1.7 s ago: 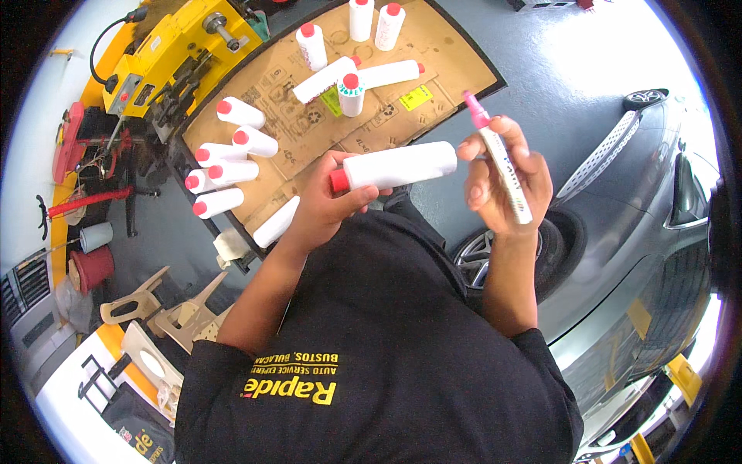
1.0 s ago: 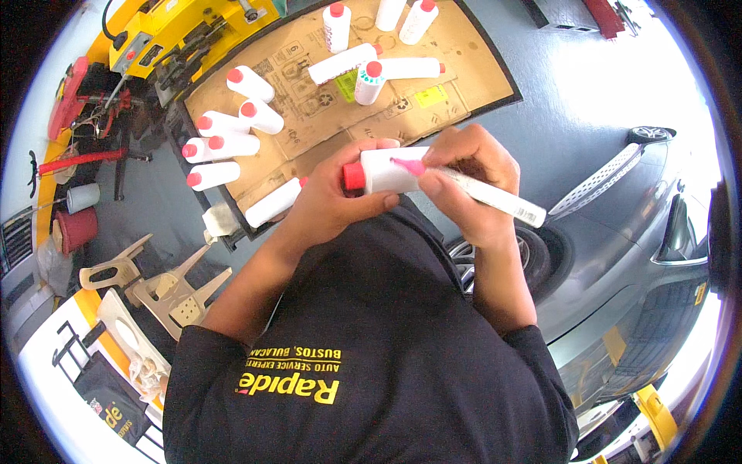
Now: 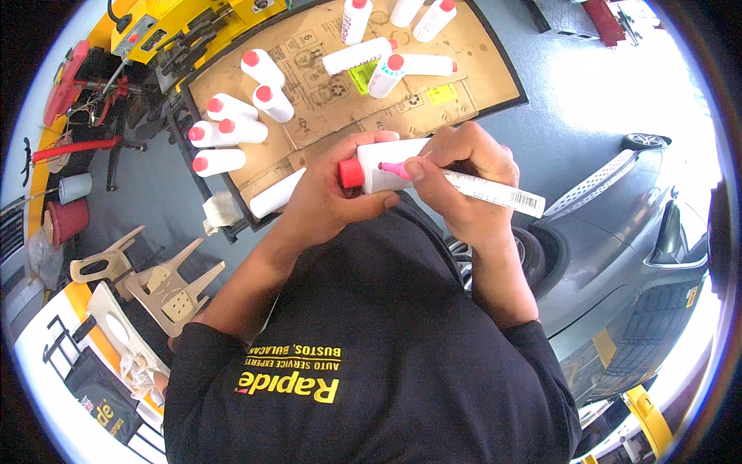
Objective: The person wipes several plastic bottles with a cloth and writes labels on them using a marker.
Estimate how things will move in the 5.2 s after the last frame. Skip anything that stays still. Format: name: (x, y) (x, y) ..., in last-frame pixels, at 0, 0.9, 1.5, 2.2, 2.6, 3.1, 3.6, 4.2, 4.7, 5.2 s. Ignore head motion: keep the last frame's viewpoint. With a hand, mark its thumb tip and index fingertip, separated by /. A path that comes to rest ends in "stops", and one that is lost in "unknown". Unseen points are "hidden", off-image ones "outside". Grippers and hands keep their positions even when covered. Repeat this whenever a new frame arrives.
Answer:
pink-tipped white marker: (470, 186) (474, 178) (473, 188) (478, 193) (481, 190) (470, 190) (479, 178) (472, 178) (479, 169) (495, 175)
white plastic bottle with red cap: (394, 165) (392, 162) (386, 160) (386, 154) (383, 153) (377, 151) (373, 152) (362, 146) stops
left hand: (397, 201)/(391, 139) (391, 201)/(386, 139) (383, 195)/(374, 134) (376, 190)/(368, 131) (378, 191)/(368, 127) (371, 192)/(360, 122) (368, 193)/(356, 121) (354, 187)/(344, 118) unknown
right hand: (406, 164)/(436, 169) (405, 158)/(434, 166) (407, 160)/(438, 172) (417, 162)/(445, 174) (420, 157)/(444, 165) (401, 158)/(431, 166) (400, 149)/(429, 159) (412, 140)/(439, 160) (416, 134)/(443, 156) (431, 137)/(459, 152)

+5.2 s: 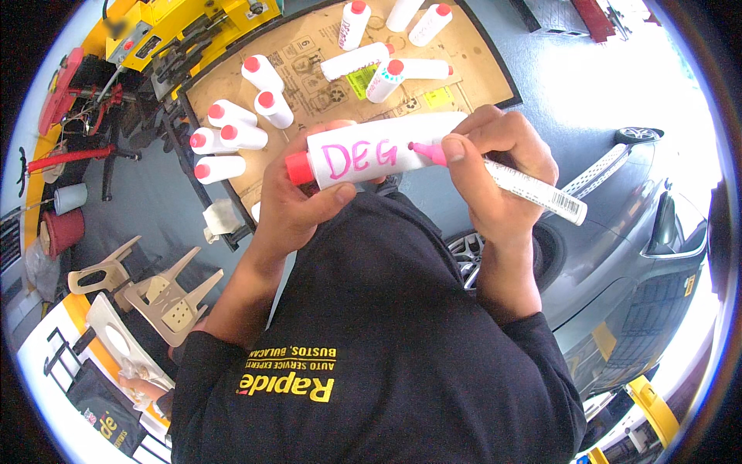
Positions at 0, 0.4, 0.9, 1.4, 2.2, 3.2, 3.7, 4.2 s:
pink-tipped white marker: (501, 176) (491, 173) (496, 177) (491, 186) (493, 173) (495, 193) (489, 203) (495, 197)
white plastic bottle with red cap: (376, 148) (374, 151) (372, 150) (366, 149) (362, 151) (372, 156) (370, 157) (365, 167)
left hand: (358, 188)/(347, 125) (361, 192)/(350, 127) (358, 193)/(347, 127) (348, 192)/(336, 128) (344, 193)/(334, 129) (348, 196)/(334, 138) (344, 199)/(328, 136) (338, 209)/(323, 145)
right hand: (440, 142)/(466, 156) (427, 143)/(453, 151) (427, 149)/(457, 158) (428, 153)/(456, 166) (429, 138)/(455, 152) (447, 161)/(465, 173) (433, 165)/(455, 176) (438, 161)/(460, 170)

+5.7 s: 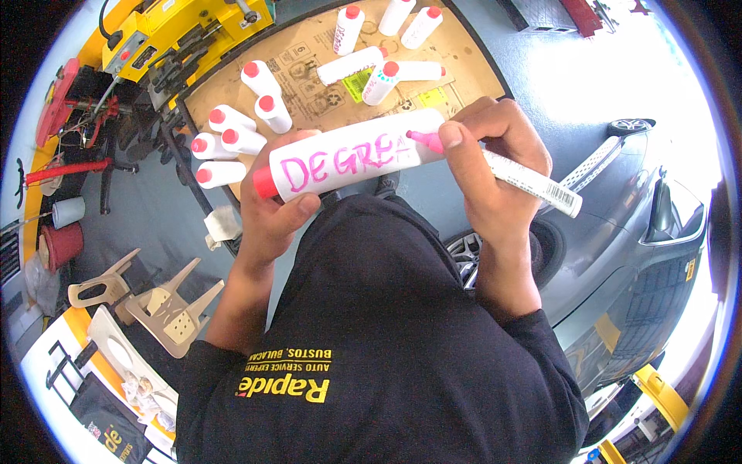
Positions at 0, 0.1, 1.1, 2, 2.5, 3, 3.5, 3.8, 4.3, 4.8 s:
pink-tipped white marker: (499, 167) (504, 173) (519, 179) (527, 188) (558, 154) (554, 115) (563, 108) (543, 100) (530, 93) (536, 101)
white plastic bottle with red cap: (349, 153) (350, 152) (347, 158) (348, 159) (362, 152) (430, 116) (465, 84) stops
left hand: (317, 196)/(305, 134) (317, 195)/(304, 135) (307, 201)/(300, 140) (306, 202)/(301, 141) (342, 180)/(335, 143) (428, 138)/(410, 114) (447, 116)/(410, 101) (414, 150)/(411, 135) (364, 128)/(357, 117) (286, 183)/(276, 177)
right hand: (446, 128)/(463, 144) (447, 134)/(465, 150) (468, 134)/(484, 152) (483, 140)/(496, 159) (540, 111)/(538, 122) (541, 107)/(540, 97) (566, 105)/(552, 95) (543, 97)/(536, 93) (530, 89)/(522, 87) (537, 98)/(529, 92)

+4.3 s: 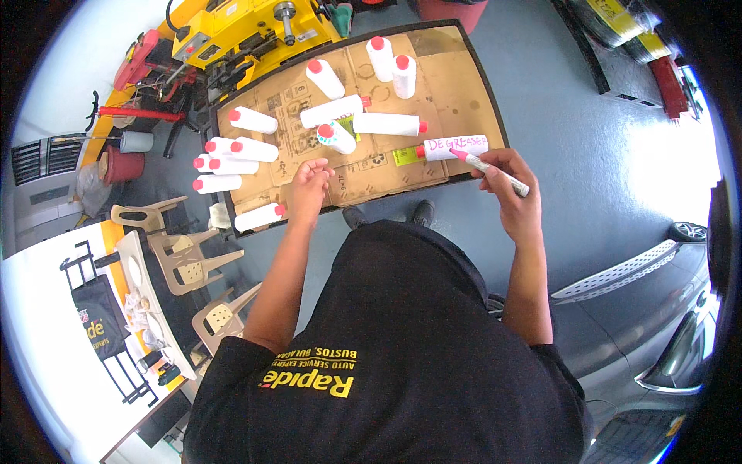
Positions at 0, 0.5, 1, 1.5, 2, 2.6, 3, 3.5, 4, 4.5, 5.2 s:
pink-tipped white marker: (490, 172) (504, 182) (449, 178) (389, 207) (343, 187) (350, 176) (338, 182) (341, 191) stops
white plastic bottle with red cap: (255, 151) (255, 151) (255, 151) (277, 156) (341, 200) stops
left hand: (325, 174)/(326, 162) (265, 202)/(262, 194) (241, 195)/(233, 185) (265, 170)/(257, 150) (334, 214)/(326, 193) stops
right hand: (489, 166)/(483, 162) (505, 178)/(499, 169) (447, 174)/(442, 168) (386, 205)/(385, 195) (332, 197)/(337, 188) (338, 179)/(347, 177) (327, 185)/(337, 184) (328, 194)/(338, 190) stops

